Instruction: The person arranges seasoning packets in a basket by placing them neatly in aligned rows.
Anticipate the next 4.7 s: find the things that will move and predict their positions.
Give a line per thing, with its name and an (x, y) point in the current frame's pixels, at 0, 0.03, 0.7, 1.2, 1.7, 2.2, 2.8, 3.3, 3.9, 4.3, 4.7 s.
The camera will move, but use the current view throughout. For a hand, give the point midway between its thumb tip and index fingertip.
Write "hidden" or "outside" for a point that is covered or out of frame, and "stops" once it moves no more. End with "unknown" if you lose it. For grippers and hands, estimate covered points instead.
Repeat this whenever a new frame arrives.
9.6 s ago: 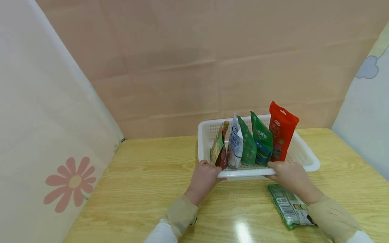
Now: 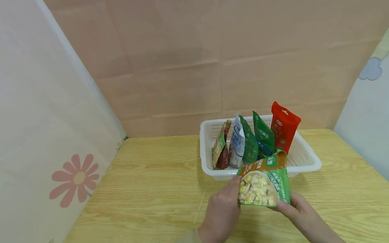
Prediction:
green and orange soup seasoning packet: (264, 182) (263, 181) (259, 183) (241, 174) (207, 149) (196, 137) (201, 134) (211, 132) (220, 135) stops
left hand: (241, 186) (240, 186) (241, 193) (237, 188) (213, 164) (202, 145) (206, 141) (214, 140) (222, 145) stops
right hand: (275, 194) (277, 192) (267, 175) (270, 178) stops

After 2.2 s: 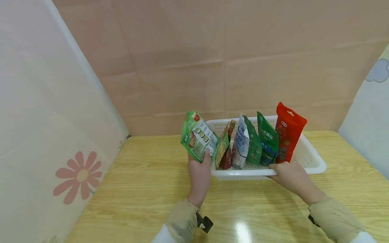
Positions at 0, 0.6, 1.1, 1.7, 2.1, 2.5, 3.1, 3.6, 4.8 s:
green and orange soup seasoning packet: (200, 137) (205, 133) (215, 132) (224, 135) (225, 136) (225, 136) (228, 137) (224, 140) hidden
left hand: (205, 145) (209, 141) (218, 140) (226, 146) (225, 149) (224, 146) (226, 149) (228, 152) unknown

